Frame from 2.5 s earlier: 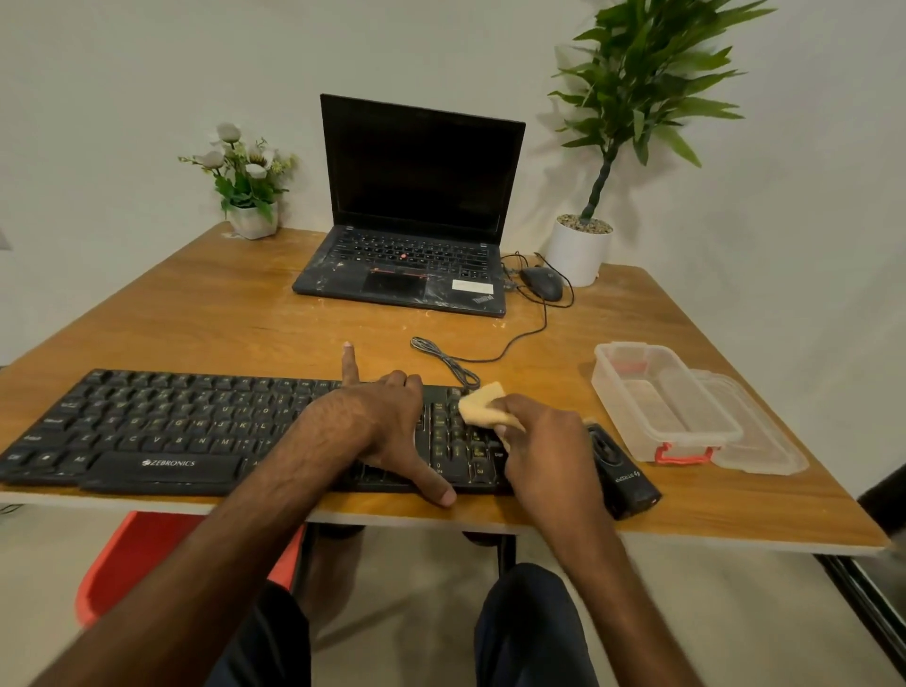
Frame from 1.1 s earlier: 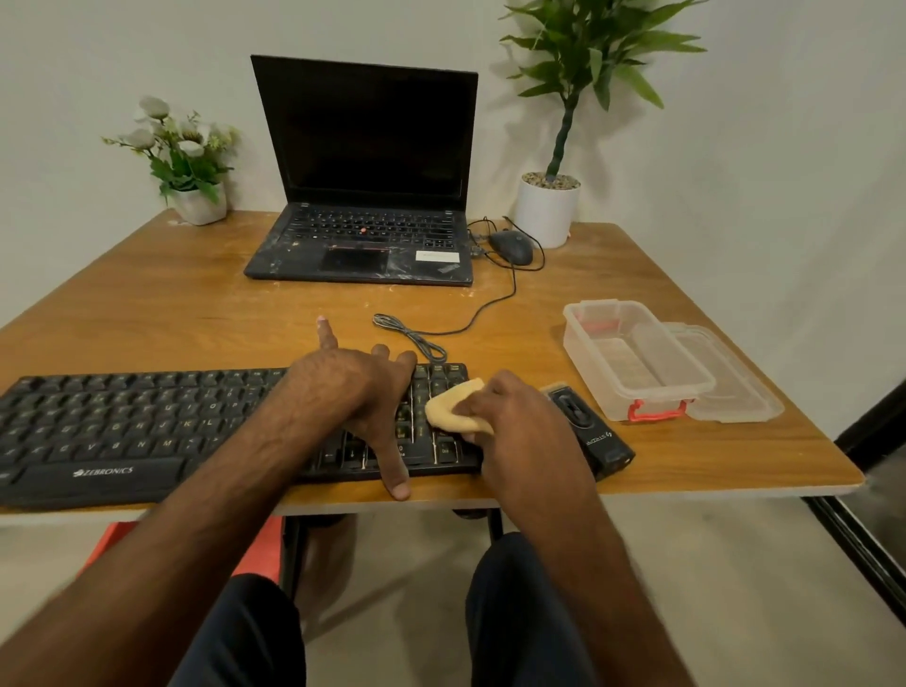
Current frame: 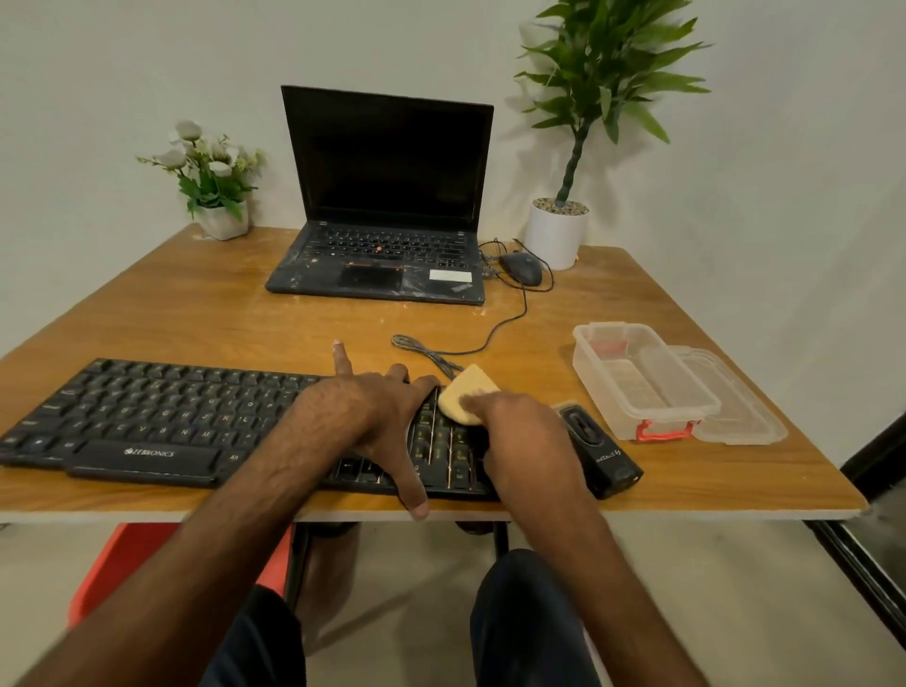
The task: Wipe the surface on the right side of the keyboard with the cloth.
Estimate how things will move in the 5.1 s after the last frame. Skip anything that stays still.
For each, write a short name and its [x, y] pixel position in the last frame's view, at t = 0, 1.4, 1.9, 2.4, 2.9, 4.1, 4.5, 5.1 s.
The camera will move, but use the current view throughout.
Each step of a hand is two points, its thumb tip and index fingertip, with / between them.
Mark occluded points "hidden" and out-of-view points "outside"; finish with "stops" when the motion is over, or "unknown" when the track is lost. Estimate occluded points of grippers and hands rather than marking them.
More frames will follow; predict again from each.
yellow cloth: [466, 395] [464, 434] [460, 391] [487, 341] [453, 449] [442, 395] [488, 402] [462, 457]
black keyboard: [262, 425] [256, 430] [253, 431] [241, 454] [240, 453] [240, 450] [245, 452] [237, 454]
left hand: [426, 506]/[432, 370] [427, 504]/[434, 368] [428, 501]/[434, 366] [436, 509]/[405, 373] stops
right hand: [485, 447]/[468, 394] [480, 485]/[458, 422] [487, 433]/[456, 374] [517, 369]/[496, 313] [473, 514]/[440, 434] [471, 439]/[437, 381] [514, 404]/[483, 357] [499, 491]/[454, 430]

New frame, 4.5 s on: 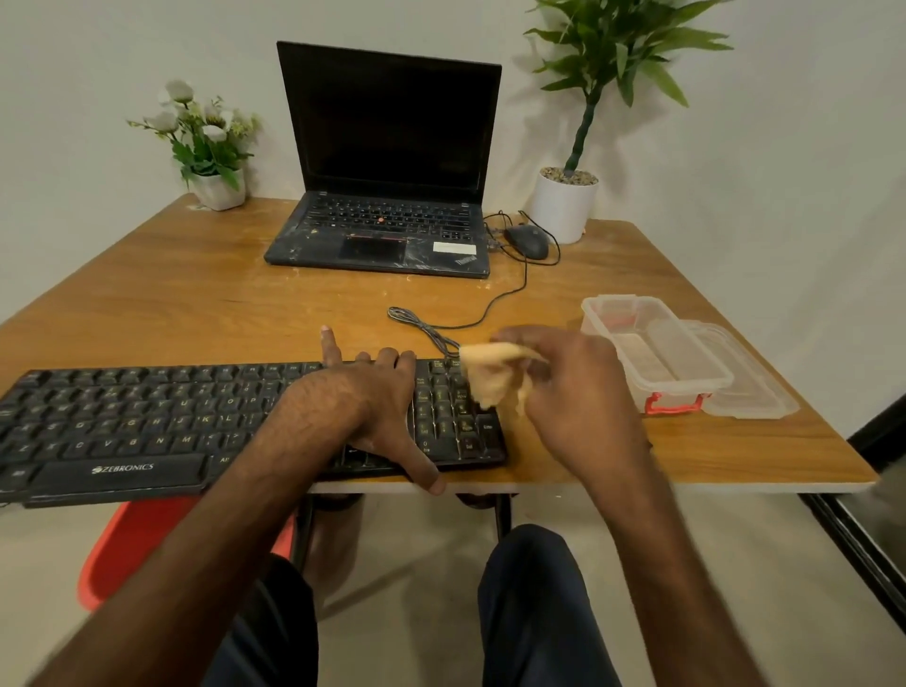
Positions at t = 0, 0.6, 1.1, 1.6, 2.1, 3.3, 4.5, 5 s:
yellow cloth: [495, 373] [468, 429] [459, 402] [431, 329] [443, 422] [429, 349] [426, 436] [416, 400]
left hand: [438, 481]/[408, 348] [437, 478]/[405, 347] [441, 480]/[408, 348] [442, 480]/[407, 351] [447, 485]/[414, 353] [444, 479]/[410, 355] [416, 478]/[386, 353] [411, 481]/[384, 352]
right hand: [522, 375]/[490, 327] [506, 463]/[460, 402] [472, 446]/[445, 374] [459, 362]/[444, 299] [491, 466]/[448, 407] [464, 378]/[435, 319] [437, 448]/[406, 410] [426, 476]/[417, 414]

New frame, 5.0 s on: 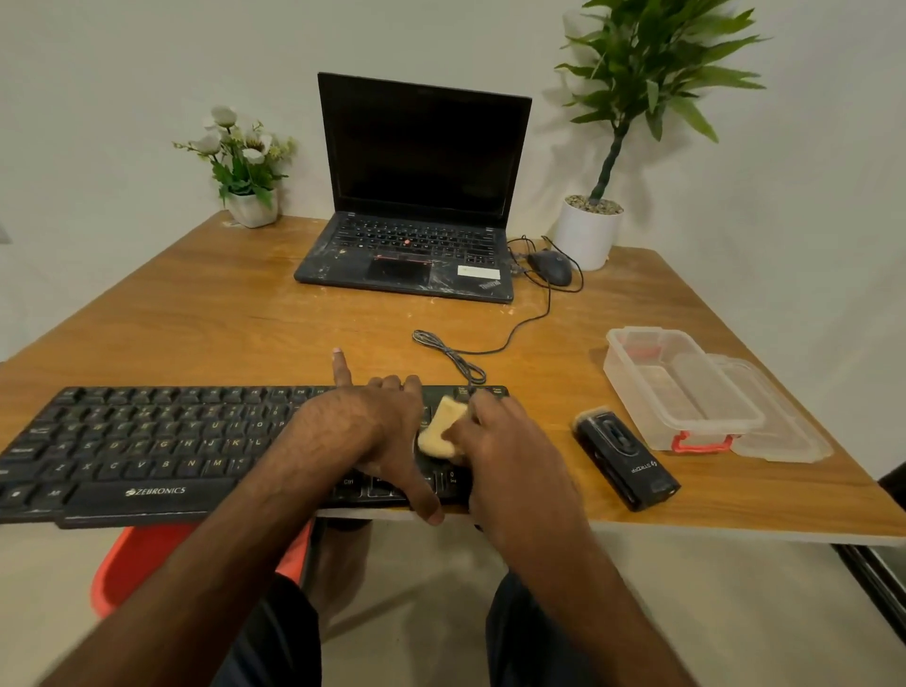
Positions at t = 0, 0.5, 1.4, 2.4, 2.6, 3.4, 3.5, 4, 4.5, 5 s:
yellow cloth: [443, 428] [443, 415] [446, 384] [462, 443] [478, 426] [459, 463] [473, 468] [505, 448] [477, 461] [439, 432]
black keyboard: [269, 448] [265, 451] [265, 453] [264, 454] [262, 455] [260, 455] [260, 459] [257, 462] stops
right hand: [450, 506]/[444, 443] [465, 424]/[438, 403] [452, 384]/[444, 362] [484, 469]/[466, 419] [491, 444]/[482, 393] [475, 530]/[466, 477] [494, 528]/[485, 485] [520, 507]/[520, 454] [482, 501]/[478, 457] [425, 422]/[426, 397]

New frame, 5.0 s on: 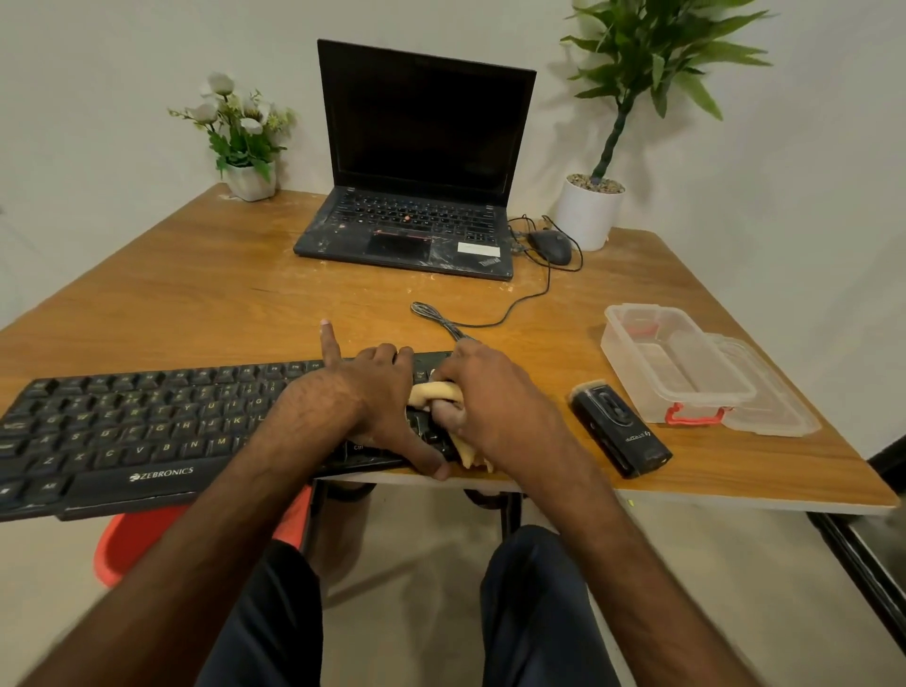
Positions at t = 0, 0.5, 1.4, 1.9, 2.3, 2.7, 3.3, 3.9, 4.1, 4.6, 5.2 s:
yellow cloth: [439, 399] [432, 405] [442, 367] [465, 350] [442, 359] [438, 378] [478, 371] [527, 374] [480, 397] [455, 427] [414, 414]
black keyboard: [255, 426] [257, 426] [258, 429] [260, 427] [260, 425] [259, 424] [259, 420] [262, 424] [265, 425] [265, 424] [274, 416]
left hand: [443, 467]/[406, 344] [447, 471]/[409, 351] [447, 473]/[406, 350] [448, 469]/[406, 343] [448, 468]/[409, 344] [451, 468]/[414, 351] [447, 469]/[409, 342] [444, 471]/[406, 342] [444, 470]/[405, 343] [446, 461]/[408, 338] [407, 468]/[372, 332]
right hand: [425, 389]/[426, 365] [427, 410]/[418, 381] [432, 363]/[429, 348] [448, 335]/[459, 329] [431, 347]/[436, 329] [426, 371]/[431, 346] [475, 368]/[473, 341] [528, 343]/[511, 335] [485, 365]/[489, 347] [497, 471]/[463, 426] [451, 442]/[423, 398]

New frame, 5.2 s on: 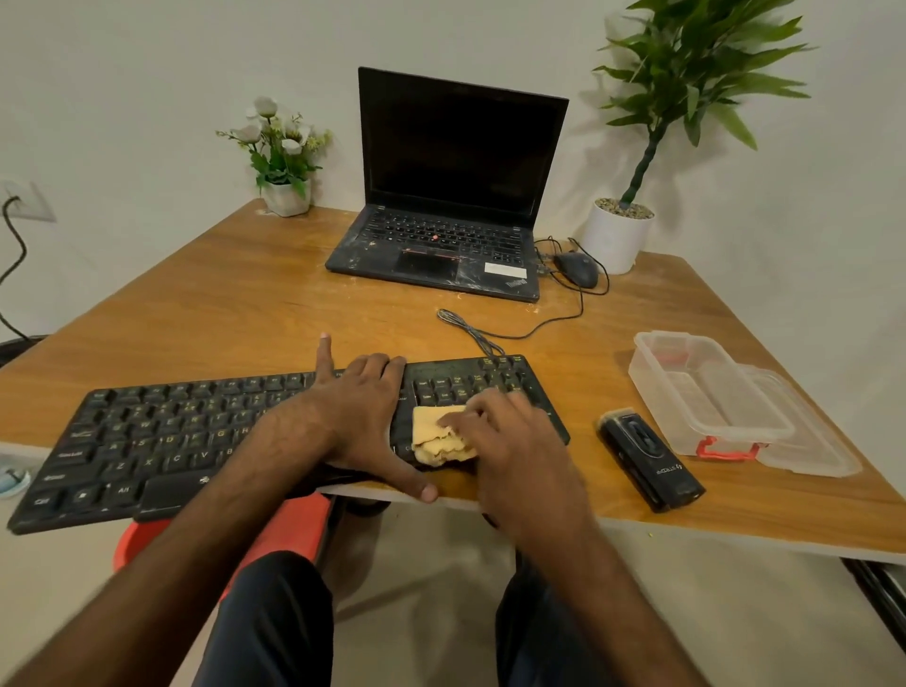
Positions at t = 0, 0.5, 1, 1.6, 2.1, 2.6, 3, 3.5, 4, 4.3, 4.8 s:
yellow cloth: [440, 435] [430, 421] [450, 447] [483, 435] [460, 403] [416, 399] [425, 398] [446, 404] [469, 375] [409, 364] [419, 367]
left hand: [433, 489]/[400, 350] [432, 497]/[404, 354] [429, 496]/[403, 354] [429, 497]/[401, 354] [427, 499]/[399, 354] [427, 499]/[401, 356] [429, 498]/[400, 353] [428, 496]/[401, 352] [430, 495]/[401, 353] [427, 499]/[387, 365] [431, 497]/[391, 362]
right hand: [476, 464]/[450, 419] [469, 436]/[434, 405] [477, 464]/[433, 428] [519, 481]/[498, 433] [487, 407]/[463, 364] [445, 418]/[420, 386] [459, 412]/[431, 383] [476, 419]/[447, 387] [490, 389]/[479, 349] [433, 377]/[409, 343] [442, 378]/[421, 345]

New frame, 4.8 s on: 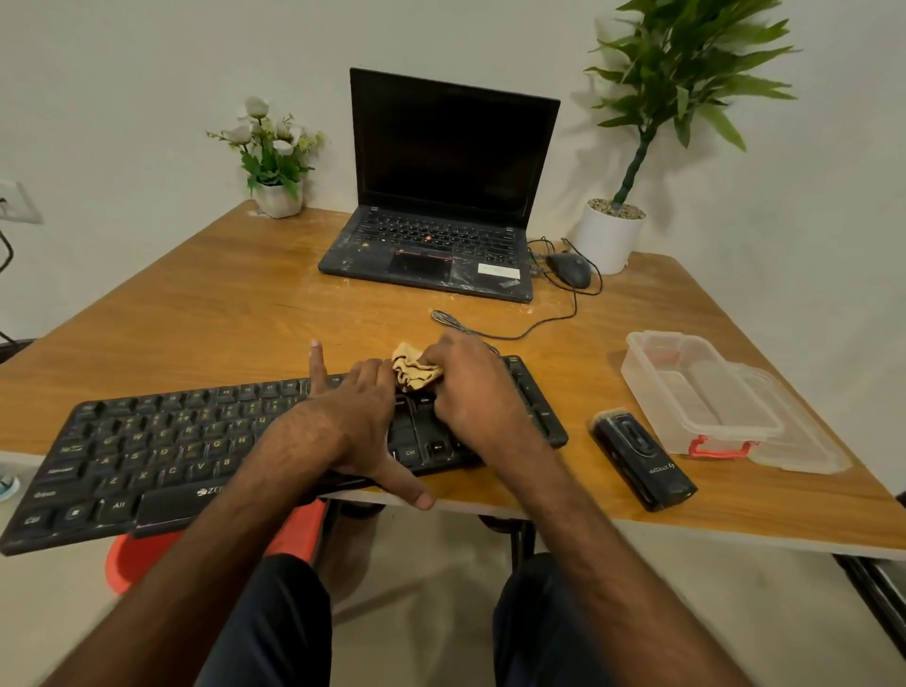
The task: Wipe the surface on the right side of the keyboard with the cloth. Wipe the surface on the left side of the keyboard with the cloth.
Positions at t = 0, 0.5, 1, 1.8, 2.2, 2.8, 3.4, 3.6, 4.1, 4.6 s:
yellow cloth: [413, 368] [392, 367] [407, 360] [448, 387] [467, 382] [475, 404] [482, 383] [434, 417] [480, 390] [460, 381]
black keyboard: [296, 436] [302, 430] [305, 431] [306, 430] [304, 429] [324, 424] [354, 403] stops
left hand: [426, 499]/[386, 364] [401, 495]/[365, 365] [399, 497]/[367, 362] [400, 501]/[370, 357] [399, 502]/[370, 359] [413, 488]/[384, 356] [426, 440]/[402, 390] [414, 441]/[398, 422] [421, 439]/[404, 434] [422, 437]/[403, 435]
right hand: [436, 379]/[415, 346] [416, 378]/[392, 351] [434, 364]/[417, 339] [482, 391]/[453, 367] [491, 385]/[467, 352] [498, 423]/[485, 391] [507, 409]/[493, 367] [472, 430]/[445, 405] [505, 432]/[496, 390] [487, 400]/[465, 361]

